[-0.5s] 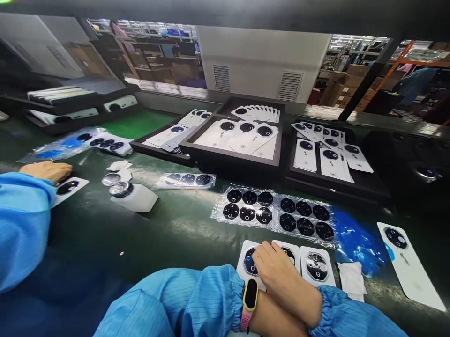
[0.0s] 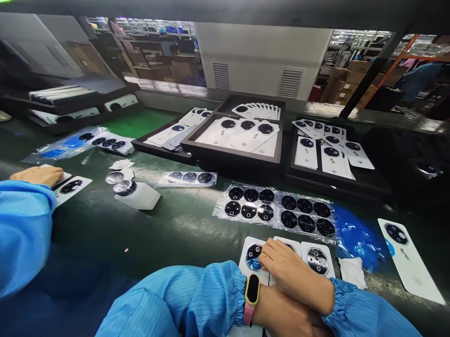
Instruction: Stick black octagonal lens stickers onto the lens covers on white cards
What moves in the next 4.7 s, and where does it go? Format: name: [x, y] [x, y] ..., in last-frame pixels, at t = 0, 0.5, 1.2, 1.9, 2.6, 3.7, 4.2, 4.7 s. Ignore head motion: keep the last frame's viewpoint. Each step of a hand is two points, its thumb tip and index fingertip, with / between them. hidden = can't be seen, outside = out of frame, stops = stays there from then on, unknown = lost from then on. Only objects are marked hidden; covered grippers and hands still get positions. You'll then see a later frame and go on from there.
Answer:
white wiping cloth: [352, 272] [352, 272] [352, 272] [352, 272] [352, 272] hidden hidden [340, 282]
small blue film piece: [255, 260] [288, 254] [377, 244] [388, 247] [335, 247] hidden hidden hidden
left hand: outside/[320, 335] outside/[338, 333] outside outside [316, 329]/[331, 331] [314, 310]/[331, 318] unknown
right hand: [270, 259]/[265, 271] [300, 245]/[300, 257] [371, 228]/[371, 236] [402, 239]/[380, 236] [344, 252]/[339, 258] [331, 280]/[315, 269] [332, 285]/[317, 272] [332, 260]/[325, 264]

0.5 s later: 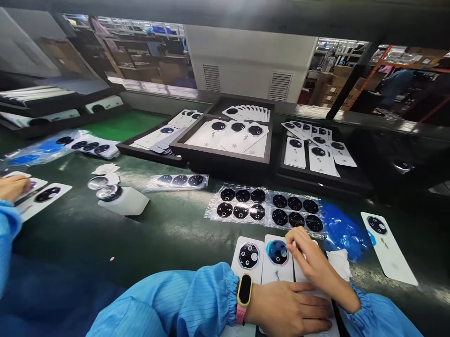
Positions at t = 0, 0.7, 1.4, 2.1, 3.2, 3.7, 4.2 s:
white wiping cloth: [339, 263] [339, 263] [339, 263] [339, 263] hidden hidden [328, 273]
small blue film piece: [278, 250] [360, 235] [368, 238] [322, 240] hidden hidden hidden
left hand: outside/[326, 322] outside/[305, 331] outside [306, 320]/[319, 320] [304, 302]/[320, 308] unknown
right hand: [289, 240]/[289, 252] [354, 221]/[355, 229] [379, 229]/[362, 228] [330, 245]/[326, 250] [319, 272]/[305, 263] [320, 277]/[307, 266] [319, 253]/[314, 257]

